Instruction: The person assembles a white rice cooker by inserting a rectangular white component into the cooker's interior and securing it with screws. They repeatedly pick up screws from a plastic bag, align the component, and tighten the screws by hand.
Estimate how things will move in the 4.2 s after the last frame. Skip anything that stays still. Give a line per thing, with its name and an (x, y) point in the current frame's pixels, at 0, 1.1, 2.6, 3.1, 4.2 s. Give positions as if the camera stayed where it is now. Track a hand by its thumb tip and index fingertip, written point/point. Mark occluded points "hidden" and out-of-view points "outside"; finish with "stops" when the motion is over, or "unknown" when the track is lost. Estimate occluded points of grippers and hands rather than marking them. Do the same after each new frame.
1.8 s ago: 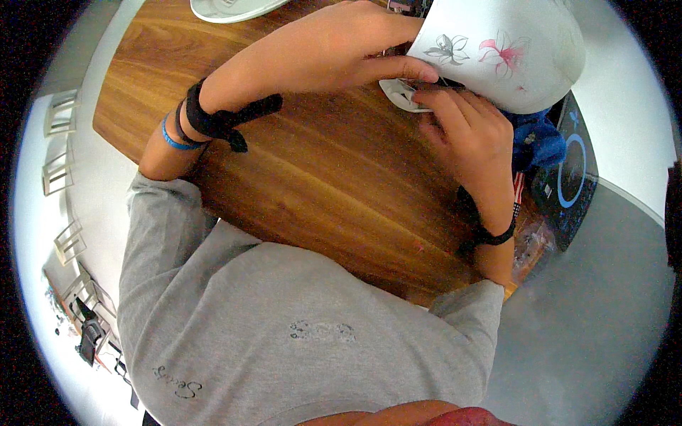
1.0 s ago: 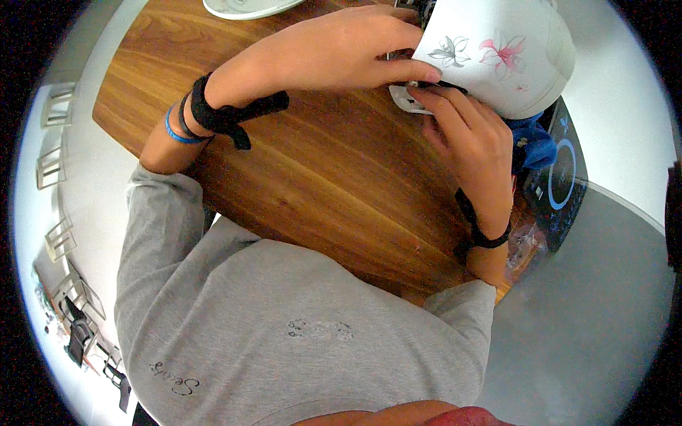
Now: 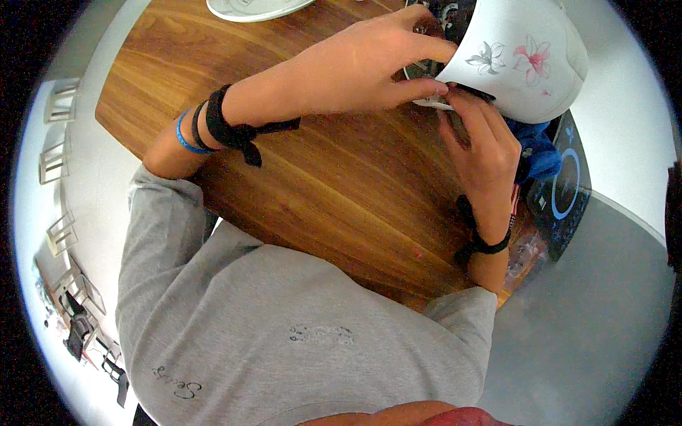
white control panel with blue label: (437, 104) (426, 101) (423, 111) (447, 105) (467, 100)
left hand: (440, 90)/(476, 68) (431, 74)/(449, 54) (373, 106)/(419, 91) (408, 102)/(446, 81) (439, 69)/(480, 62)
right hand: (448, 118)/(450, 94) (443, 120)/(435, 96) (426, 127)/(436, 104) (444, 118)/(458, 94) (460, 109)/(478, 89)

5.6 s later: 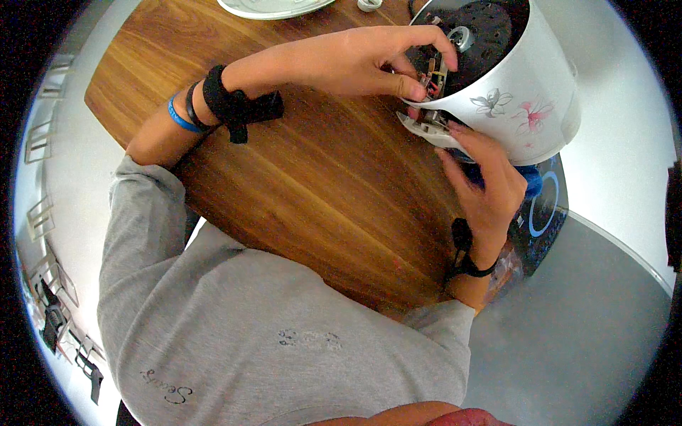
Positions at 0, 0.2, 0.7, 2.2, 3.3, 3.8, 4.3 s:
white control panel with blue label: (435, 133) (421, 130) (395, 128) (424, 121) (411, 132) (415, 125) (406, 107)
left hand: (416, 96)/(447, 71) (405, 96)/(437, 76) (368, 115)/(383, 97) (385, 129)/(413, 110) (378, 108)/(397, 105) (376, 102)/(404, 101) (385, 87)/(403, 88)
right hand: (443, 152)/(455, 130) (433, 149)/(440, 131) (411, 150)/(411, 136) (426, 138)/(436, 122) (413, 147)/(421, 130) (421, 158)/(424, 125) (425, 184)/(430, 165)

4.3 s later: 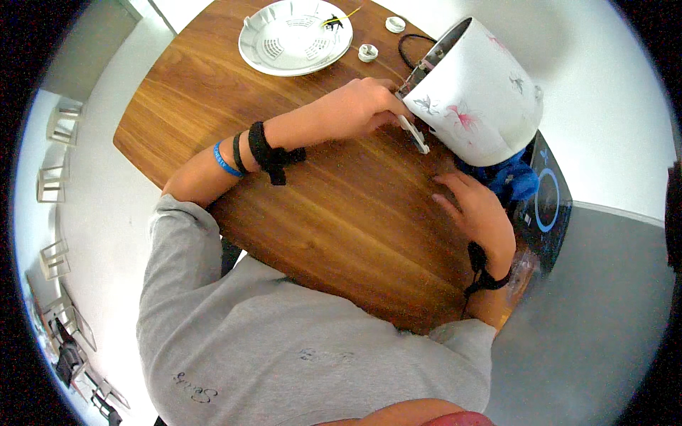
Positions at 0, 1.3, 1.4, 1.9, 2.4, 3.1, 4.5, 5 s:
white control panel with blue label: (413, 133) (399, 119) (400, 120) (397, 119) (403, 123) stops
clear plastic package of screws: (522, 272) (506, 259) (495, 250) (441, 202) stops
left hand: (393, 119)/(408, 118) (373, 102)/(397, 102) (372, 100)/(396, 100) (366, 101)/(388, 96) (375, 105)/(396, 102) (376, 111)/(399, 108) stops
right hand: (441, 198)/(442, 181) (485, 249)/(490, 247) (469, 248)/(473, 244) (444, 204)/(450, 177) (439, 201)/(432, 177) (440, 197)/(440, 187) (448, 191)/(450, 186) (449, 200)/(448, 190)

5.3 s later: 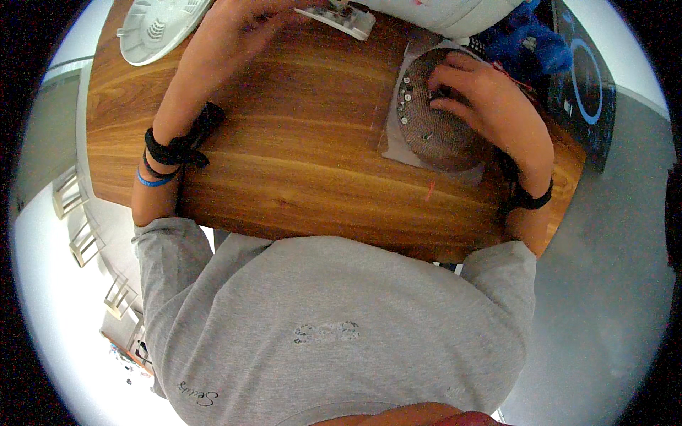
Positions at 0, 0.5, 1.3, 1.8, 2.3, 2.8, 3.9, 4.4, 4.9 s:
white control panel with blue label: (339, 20) (342, 29) (354, 63) (352, 63) (352, 74) (348, 76) (349, 68) (351, 63) (336, 68)
small metal screw: (430, 96) (438, 94) (403, 59) (368, 42) (365, 54) (358, 54) (348, 50) (349, 47) hidden
left hand: (291, 20)/(314, 6) (295, 27)/(320, 12) (300, 60)/(330, 36) (298, 61)/(330, 37) (303, 73)/(331, 52) (310, 71)/(331, 44) (321, 81)/(337, 42) (328, 77)/(336, 45) (317, 82)/(324, 48)
right hand: (441, 101)/(435, 81) (450, 103)/(450, 90) (440, 83)/(420, 62) (411, 67)/(385, 41) (411, 87)/(375, 56) (399, 88)/(392, 71) (389, 78)/(377, 61) (389, 76)/(380, 60) (380, 80)/(359, 63)

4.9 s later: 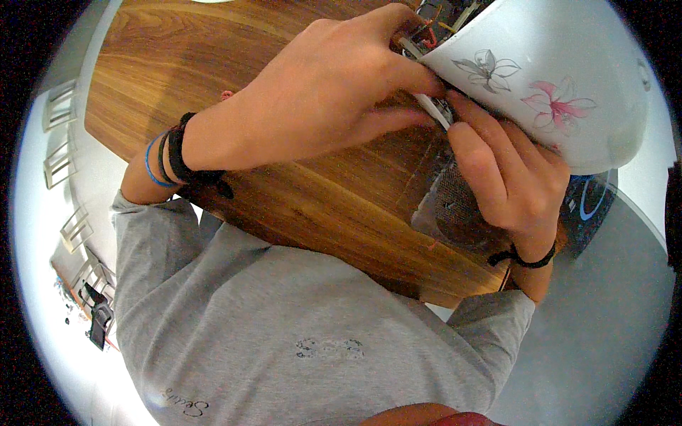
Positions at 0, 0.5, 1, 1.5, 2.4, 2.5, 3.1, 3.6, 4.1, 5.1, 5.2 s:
white control panel with blue label: (436, 112) (435, 114) (435, 98) (438, 92) (441, 89) (440, 90) (430, 88) (426, 83) (438, 100) (449, 94) (449, 94)
left hand: (412, 115)/(433, 85) (412, 108)/(426, 77) (421, 95)/(438, 68) (417, 82)/(434, 64) (424, 85)/(437, 65) (423, 84)/(436, 62) (415, 83)/(434, 61) (418, 86)/(445, 59) (413, 90)/(443, 66) (418, 67)/(432, 43) (415, 64)/(430, 44)
right hand: (466, 141)/(463, 122) (460, 122)/(449, 103) (466, 110)/(454, 89) (467, 103)/(454, 82) (465, 90)/(466, 82) (460, 91)/(463, 82) (455, 104)/(457, 88) (445, 109)/(456, 83) (445, 122)/(460, 95) (455, 108)/(471, 89) (454, 108)/(471, 88)

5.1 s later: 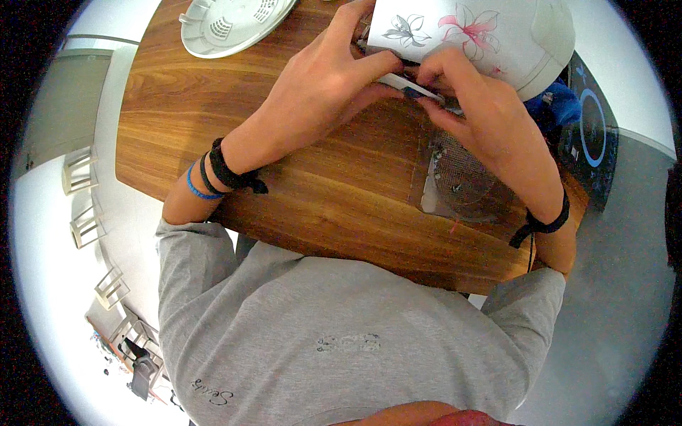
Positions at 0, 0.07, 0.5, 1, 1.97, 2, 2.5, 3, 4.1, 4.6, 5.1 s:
left hand: (383, 77)/(387, 54) (380, 76)/(387, 54) (378, 81)/(384, 58) (382, 84)/(393, 56) (387, 91)/(394, 66) (387, 92)/(394, 66) (387, 90)/(397, 67) (391, 89)/(404, 66) (387, 90)/(389, 70) (382, 93)/(384, 70) (382, 87)/(382, 64)
right hand: (427, 102)/(430, 80) (426, 103)/(430, 79) (423, 105)/(424, 79) (432, 83)/(418, 68) (433, 86)/(417, 68) (433, 86)/(417, 69) (432, 85)/(420, 64) (436, 83)/(426, 66) (436, 87)/(420, 66) (425, 85)/(419, 73) (418, 72)/(416, 63)

